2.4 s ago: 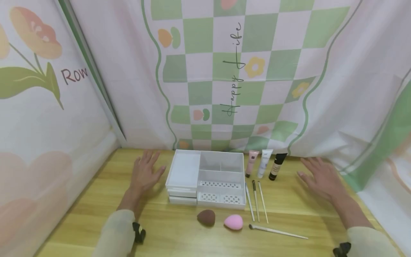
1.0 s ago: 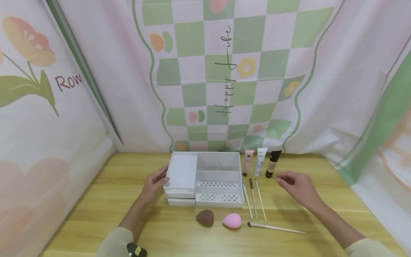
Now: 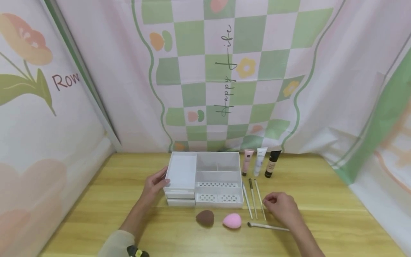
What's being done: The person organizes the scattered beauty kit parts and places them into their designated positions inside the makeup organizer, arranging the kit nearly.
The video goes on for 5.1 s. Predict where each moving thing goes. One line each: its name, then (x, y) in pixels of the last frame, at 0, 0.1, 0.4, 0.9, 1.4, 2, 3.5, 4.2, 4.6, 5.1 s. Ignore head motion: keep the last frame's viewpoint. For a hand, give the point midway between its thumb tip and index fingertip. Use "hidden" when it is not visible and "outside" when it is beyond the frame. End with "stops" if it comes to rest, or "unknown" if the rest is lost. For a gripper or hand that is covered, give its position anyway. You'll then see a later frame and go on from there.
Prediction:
thin white makeup brush with pale tip: (260, 200) (260, 200) (260, 200) (260, 200) (261, 199) (261, 198) (260, 189) (256, 185) (253, 182) (246, 178)
right hand: (272, 202) (271, 203) (270, 206) (270, 209) (270, 212) (269, 210) (270, 199) (265, 195) (262, 192) (254, 189)

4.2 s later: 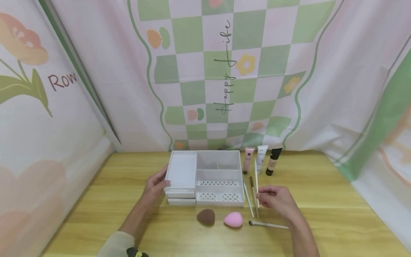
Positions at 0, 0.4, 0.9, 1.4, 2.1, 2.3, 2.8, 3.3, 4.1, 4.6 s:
thin white makeup brush with pale tip: (257, 183) (254, 180) (246, 177) (237, 175) (216, 173) (209, 171) (192, 168) (184, 167) (182, 170) (182, 171)
right hand: (267, 194) (263, 191) (255, 188) (246, 185) (225, 182) (218, 181) (201, 176) (192, 174) (191, 177) (191, 178)

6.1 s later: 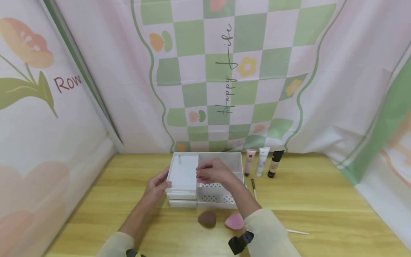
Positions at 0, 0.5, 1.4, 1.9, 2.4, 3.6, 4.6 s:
right hand: (206, 172) (220, 173) (251, 185) (263, 194) (267, 200) (266, 209) (266, 212)

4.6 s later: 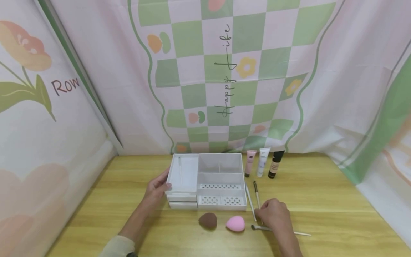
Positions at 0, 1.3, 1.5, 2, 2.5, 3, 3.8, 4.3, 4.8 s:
white makeup brush with dark tip: (258, 201) (256, 196) (256, 194) (254, 193) (251, 191) (247, 189) (236, 182) (224, 179) (214, 178)
right hand: (267, 213) (265, 207) (265, 206) (263, 205) (259, 203) (256, 201) (245, 194) (233, 190) (223, 188)

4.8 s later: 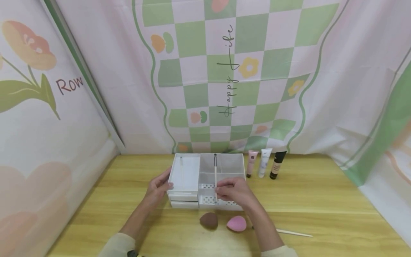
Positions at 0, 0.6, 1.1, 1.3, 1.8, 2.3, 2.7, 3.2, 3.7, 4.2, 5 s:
white makeup brush with dark tip: (216, 178) (205, 174) (196, 172) (194, 171) (190, 169) (188, 171) (188, 172) (187, 173) (184, 173) stops
right hand: (225, 188) (215, 184) (205, 182) (203, 180) (199, 178) (197, 179) (197, 179) (197, 179) (197, 179) (200, 177) (210, 175)

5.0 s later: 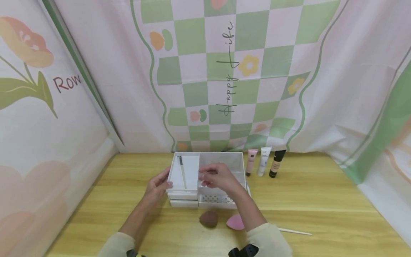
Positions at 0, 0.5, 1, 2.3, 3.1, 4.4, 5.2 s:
right hand: (209, 174) (220, 176) (238, 177) (260, 194) (264, 197) (260, 207) (260, 209)

